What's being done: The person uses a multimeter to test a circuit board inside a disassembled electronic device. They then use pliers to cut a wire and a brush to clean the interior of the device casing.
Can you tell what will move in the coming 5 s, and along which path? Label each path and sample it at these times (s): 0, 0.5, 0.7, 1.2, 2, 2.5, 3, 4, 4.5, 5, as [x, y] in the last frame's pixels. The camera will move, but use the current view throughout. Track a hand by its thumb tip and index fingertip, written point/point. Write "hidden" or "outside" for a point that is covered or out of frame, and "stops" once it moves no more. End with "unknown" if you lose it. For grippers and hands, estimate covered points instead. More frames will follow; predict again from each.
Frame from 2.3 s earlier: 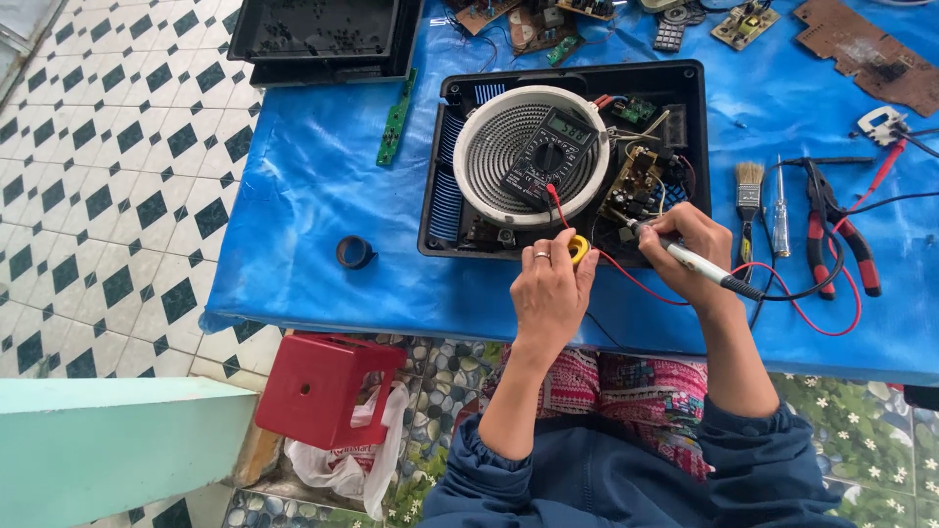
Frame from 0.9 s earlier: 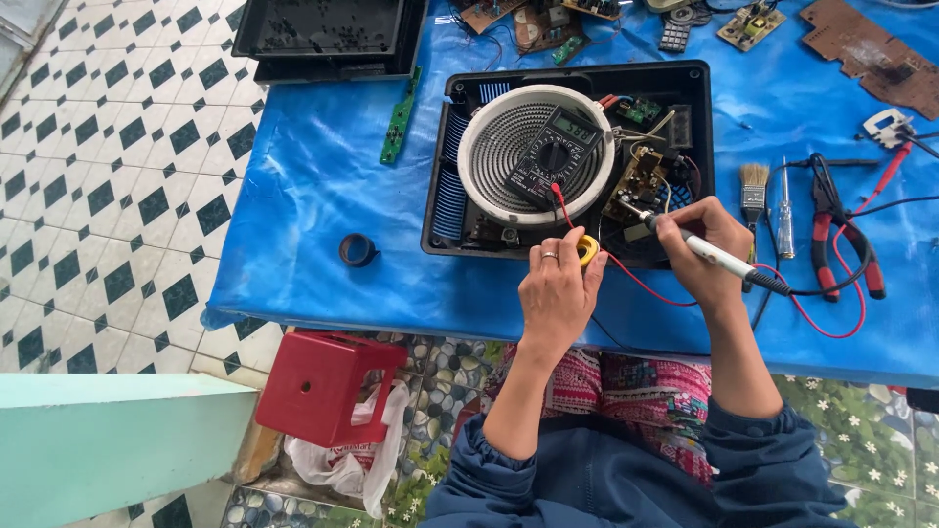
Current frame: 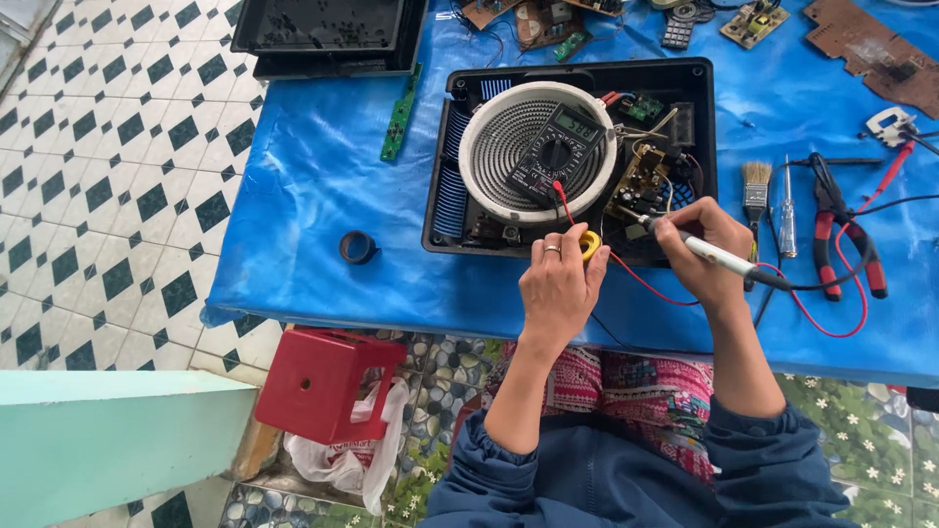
white soldering iron: [712, 252] [714, 254] [712, 253] [705, 259] [718, 251] [710, 260] [745, 260] [678, 283] stops
right hand: [663, 218]/[670, 225] [663, 216]/[671, 224] [662, 217]/[672, 225] [657, 221]/[667, 229] [668, 220]/[677, 223] [667, 227]/[676, 239] [692, 221]/[700, 230] [643, 241]/[653, 250] stops

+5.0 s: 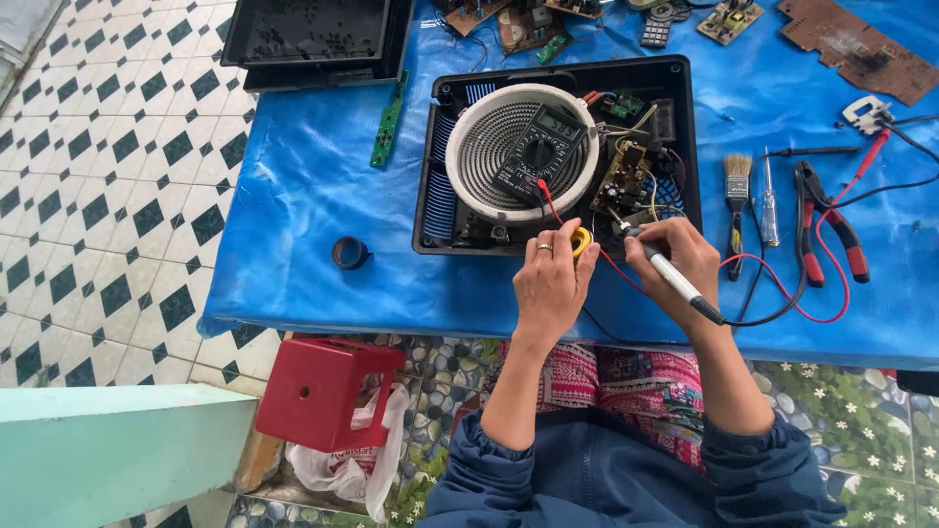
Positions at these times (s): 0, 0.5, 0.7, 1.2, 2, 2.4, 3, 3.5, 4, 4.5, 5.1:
white soldering iron: [668, 271] [666, 269] [667, 266] [702, 269] [683, 239] [685, 242] [694, 248] [697, 250] [664, 262] [662, 268] [669, 274]
yellow solder spool: [580, 241] [579, 235] [577, 233] [589, 221] [601, 225] [600, 227] [592, 230] [595, 232] [594, 231] [596, 231] [604, 237]
left hand: [596, 246]/[576, 221] [596, 241]/[575, 220] [593, 240]/[574, 218] [604, 227]/[584, 198] [617, 228]/[591, 210] [614, 230]/[592, 212] [602, 235]/[597, 217] [607, 237]/[595, 221] [606, 235]/[595, 222] [609, 234]/[593, 222] [618, 243]/[605, 223]
right hand: [629, 235]/[642, 241] [627, 232]/[638, 238] [629, 232]/[640, 237] [669, 217]/[682, 226] [647, 201]/[657, 209] [646, 204]/[656, 213] [660, 200]/[669, 209] [663, 199]/[674, 208] [639, 219]/[650, 228] [634, 228]/[646, 237] [644, 231]/[653, 241]

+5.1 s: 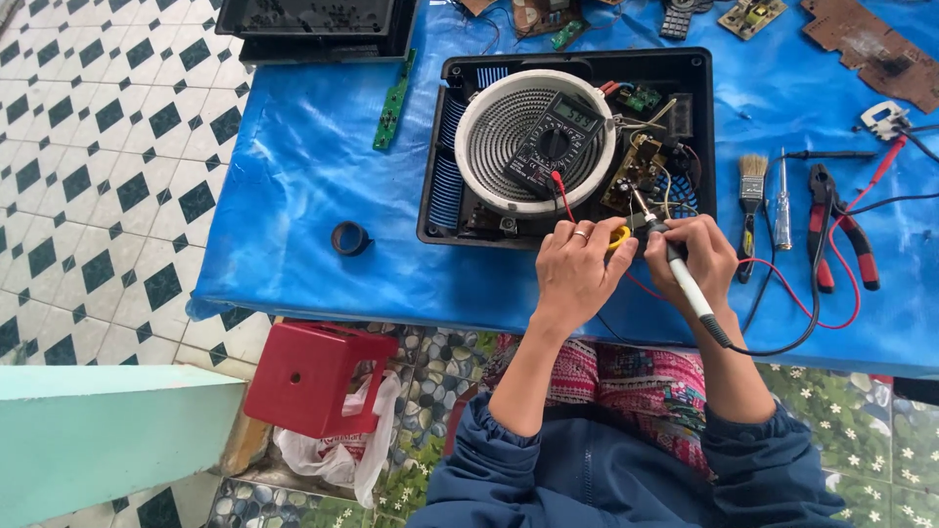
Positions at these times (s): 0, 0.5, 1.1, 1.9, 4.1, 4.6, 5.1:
white soldering iron: [682, 276] [695, 272] [702, 275] [704, 271] [737, 230] stops
yellow solder spool: [619, 236] [619, 232] [619, 227] [614, 227] [587, 241] [605, 239] [615, 242]
left hand: [634, 243]/[620, 222] [637, 233]/[632, 222] [638, 226]/[620, 220] [625, 226]/[614, 217] [582, 247]/[603, 214] [594, 250]/[615, 219] [616, 254]/[626, 219]

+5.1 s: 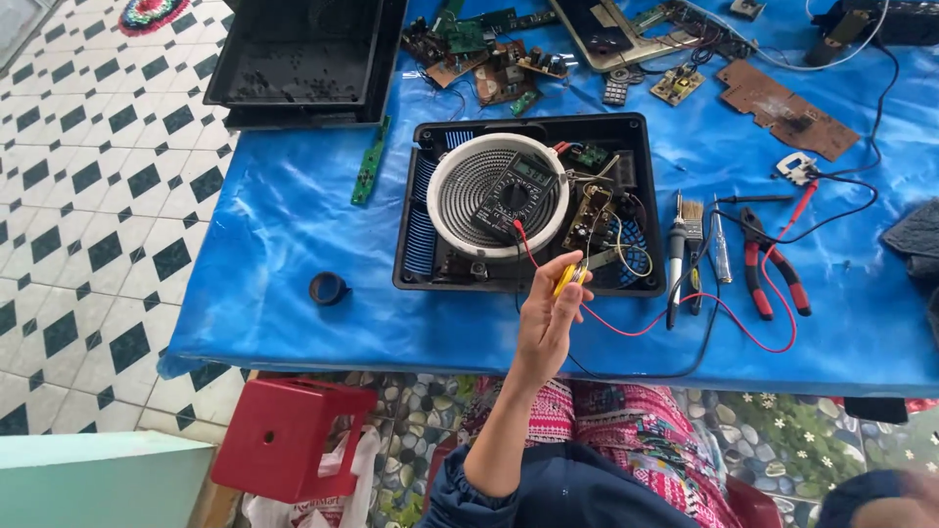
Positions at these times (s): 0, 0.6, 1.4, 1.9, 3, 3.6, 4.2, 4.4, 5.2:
yellow solder spool: [569, 279] [628, 309] [731, 190] stops
black digital multimeter: [514, 197] [514, 197] [514, 197] [514, 197] outside [872, 269] [862, 271] stops
red and black pliers: [766, 258] [766, 258] [766, 258] [766, 258] [766, 258] [766, 258] [757, 265] [760, 264] [858, 221]
left hand: [572, 290]/[580, 258] [638, 325]/[641, 289] [537, 276]/[513, 247] [511, 217]/[477, 191] [721, 384]/[726, 346] [665, 365]/[671, 342] [630, 354]/[634, 331] [627, 355]/[632, 331] [685, 316]/[696, 284]
right hand: [826, 387]/[871, 329] [647, 319]/[640, 280] [715, 194]/[729, 169] [625, 264]/[629, 221] outside [873, 290]/[883, 265] [743, 309]/[764, 293] [757, 298]/[770, 292] [935, 290]/[907, 275]

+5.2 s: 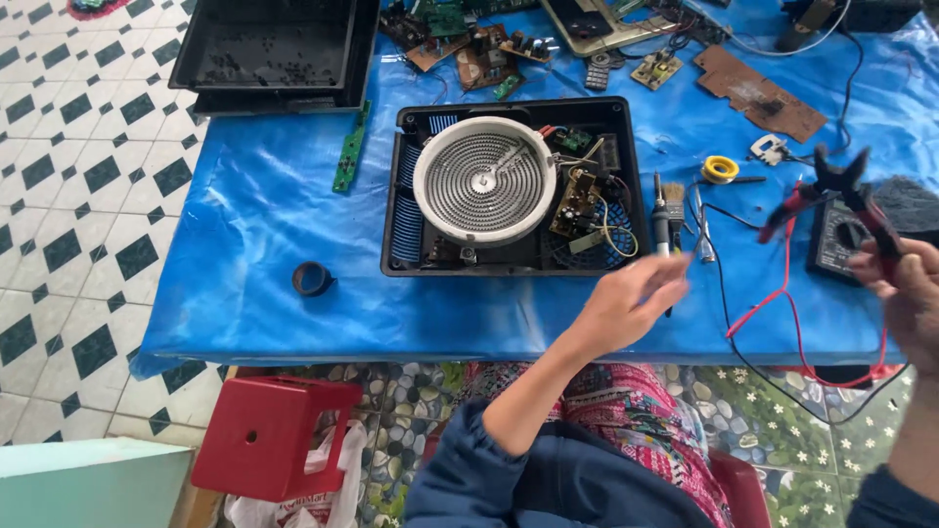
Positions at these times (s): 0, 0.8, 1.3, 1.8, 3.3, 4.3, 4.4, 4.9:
red and black pliers: [839, 194] [659, 306] [715, 358] [709, 356] [653, 349] [634, 312] [637, 310] [681, 256]
yellow and white wire: [618, 239] [618, 239] [618, 239] [618, 239] [618, 239] [627, 232] [629, 232] [639, 224]
left hand: [682, 287]/[690, 257] [665, 333]/[661, 333] [701, 383]/[701, 367] [575, 253]/[564, 247] [587, 256]/[575, 248] [596, 241]/[608, 234] [607, 237]/[614, 229] [636, 213]/[640, 204]
right hand: [905, 259]/[879, 247] [653, 391]/[674, 352] [679, 394]/[687, 349] [676, 387]/[674, 391] [642, 386]/[641, 395] [630, 338]/[623, 351] [633, 335]/[629, 351] [659, 304]/[683, 301]

